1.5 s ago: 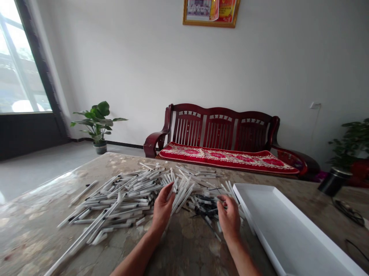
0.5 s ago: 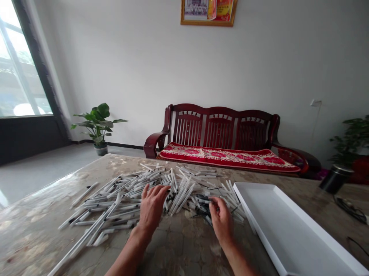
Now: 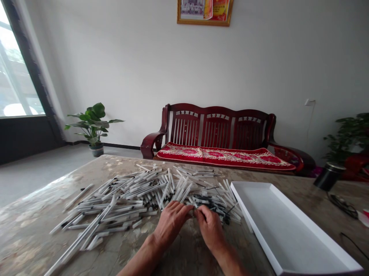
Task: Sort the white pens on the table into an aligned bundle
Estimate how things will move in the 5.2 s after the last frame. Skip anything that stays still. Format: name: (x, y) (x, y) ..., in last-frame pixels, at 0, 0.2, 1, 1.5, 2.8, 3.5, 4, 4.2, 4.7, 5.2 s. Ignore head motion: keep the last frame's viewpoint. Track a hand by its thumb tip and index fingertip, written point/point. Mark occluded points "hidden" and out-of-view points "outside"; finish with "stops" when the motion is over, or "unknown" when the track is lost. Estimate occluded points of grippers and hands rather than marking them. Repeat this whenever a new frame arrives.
white pen: (190, 209) (190, 210) (192, 210) (192, 209) (182, 204) hidden hidden hidden hidden hidden
white pen: hidden hidden hidden hidden hidden hidden hidden (156, 188) (193, 204) (194, 207)
left hand: (193, 215)/(192, 210) (190, 212)/(187, 212) (190, 211)/(189, 213) (189, 210)/(189, 212) (181, 204)/(182, 205) (154, 195)/(153, 188) (152, 193)/(152, 193) (158, 190)/(158, 190) (185, 208)/(186, 208) (185, 210)/(187, 211)
right hand: (196, 209)/(196, 219) (197, 209)/(195, 213) (198, 207)/(196, 212) (200, 205)/(196, 208) (216, 199)/(214, 200) (214, 204)/(211, 200) (204, 216)/(197, 212) (200, 221)/(191, 212) (207, 202)/(204, 204) (205, 203)/(202, 203)

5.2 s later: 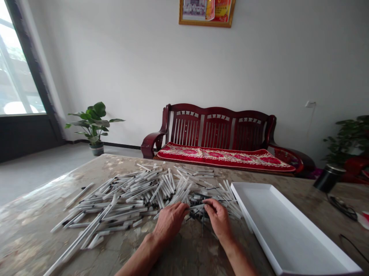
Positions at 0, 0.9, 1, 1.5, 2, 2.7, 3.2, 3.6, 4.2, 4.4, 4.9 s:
white pen: (195, 207) (196, 206) (196, 206) (195, 207) (196, 206) (195, 206) (191, 203) (186, 197) (196, 208) (197, 206) (185, 196)
left hand: (186, 210)/(188, 212) (186, 209)/(188, 210) (186, 209)/(188, 211) (187, 210)/(188, 211) (186, 209)/(188, 211) (186, 210)/(188, 211) (183, 207)/(185, 209) (179, 203)/(182, 202) (187, 210)/(191, 208) (186, 207)/(188, 206) (183, 202)/(186, 211)
right hand: (206, 203)/(203, 203) (206, 202)/(203, 203) (206, 202)/(204, 208) (205, 203)/(204, 206) (207, 201)/(204, 201) (205, 202)/(203, 206) (219, 198)/(217, 201) (224, 197)/(222, 197) (205, 202)/(204, 213) (209, 200)/(207, 210) (217, 197)/(212, 200)

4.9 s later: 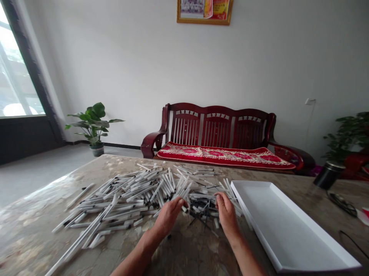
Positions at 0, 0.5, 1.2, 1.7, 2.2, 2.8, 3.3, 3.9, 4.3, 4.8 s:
white pen: (184, 195) (194, 203) hidden hidden hidden hidden hidden hidden hidden hidden
white pen: hidden hidden hidden hidden (147, 190) (193, 205) stops
left hand: (183, 201)/(186, 210) (185, 203)/(189, 200) (154, 195)/(156, 190) (152, 191)/(153, 189) (149, 190)/(150, 190) (188, 207)/(187, 207) stops
right hand: (217, 196)/(212, 199) (204, 202)/(201, 199) (201, 209)/(197, 208) (202, 209)/(197, 209) (202, 209)/(197, 208) (205, 202)/(204, 215) (203, 204)/(199, 205) (205, 202)/(202, 204) (204, 201)/(202, 203) (205, 201)/(203, 206)

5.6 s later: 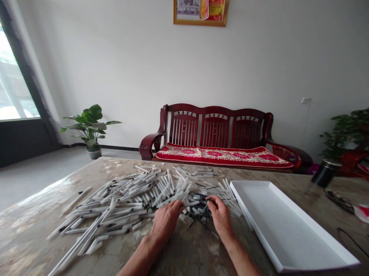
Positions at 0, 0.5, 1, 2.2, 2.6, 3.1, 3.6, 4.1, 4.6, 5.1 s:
white pen: (191, 204) (194, 206) (194, 206) (178, 195) (194, 206) (192, 211) (180, 197) (192, 207) (156, 188) hidden
left hand: (181, 207)/(182, 209) (184, 208)/(185, 210) (184, 208)/(185, 211) (172, 199)/(173, 199) (187, 208)/(186, 208) (189, 209)/(186, 218) (178, 202)/(179, 195) (185, 207)/(186, 207) (151, 193)/(153, 190) (168, 199)/(170, 199)
right hand: (208, 202)/(205, 200) (204, 204)/(202, 206) (203, 203)/(202, 207) (224, 196)/(222, 196) (206, 201)/(201, 207) (199, 206)/(196, 214) (206, 202)/(203, 202) (201, 206)/(199, 204) stops

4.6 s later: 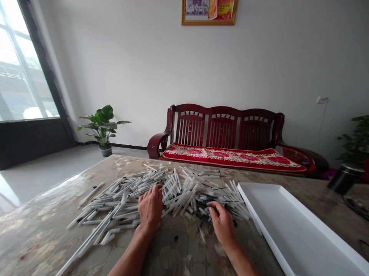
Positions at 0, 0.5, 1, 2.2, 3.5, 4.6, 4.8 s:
white pen: hidden hidden hidden hidden (168, 188) (194, 208) (193, 207)
left hand: (160, 190)/(161, 188) (175, 197)/(177, 197) (178, 187)/(181, 184) (167, 190)/(174, 187) (169, 193)/(169, 193) (192, 201)/(190, 205) (193, 204)/(191, 204)
right hand: (211, 208)/(207, 206) (210, 208)/(207, 207) (206, 213)/(201, 212) (206, 223)/(197, 224) (206, 218)/(198, 219) (206, 210)/(203, 210) (208, 208)/(204, 212)

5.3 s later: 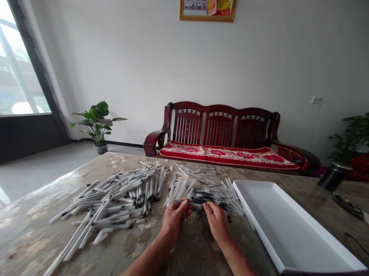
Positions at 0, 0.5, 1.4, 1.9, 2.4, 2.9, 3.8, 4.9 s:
white pen: (188, 204) (188, 203) (178, 201) (187, 201) (187, 196) (190, 197) (161, 181) hidden
left hand: (189, 201)/(186, 200) (189, 201)/(186, 201) (186, 198)/(183, 201) (189, 199)/(187, 197) (176, 191)/(177, 197) (190, 194)/(191, 192) (159, 191)/(162, 183) (179, 192)/(175, 191)
right hand: (205, 203)/(202, 211) (203, 205)/(202, 208) (210, 203)/(206, 200) (206, 202)/(203, 212) (211, 199)/(207, 203) (205, 202)/(202, 203) (219, 199)/(220, 192) (203, 206)/(198, 207)

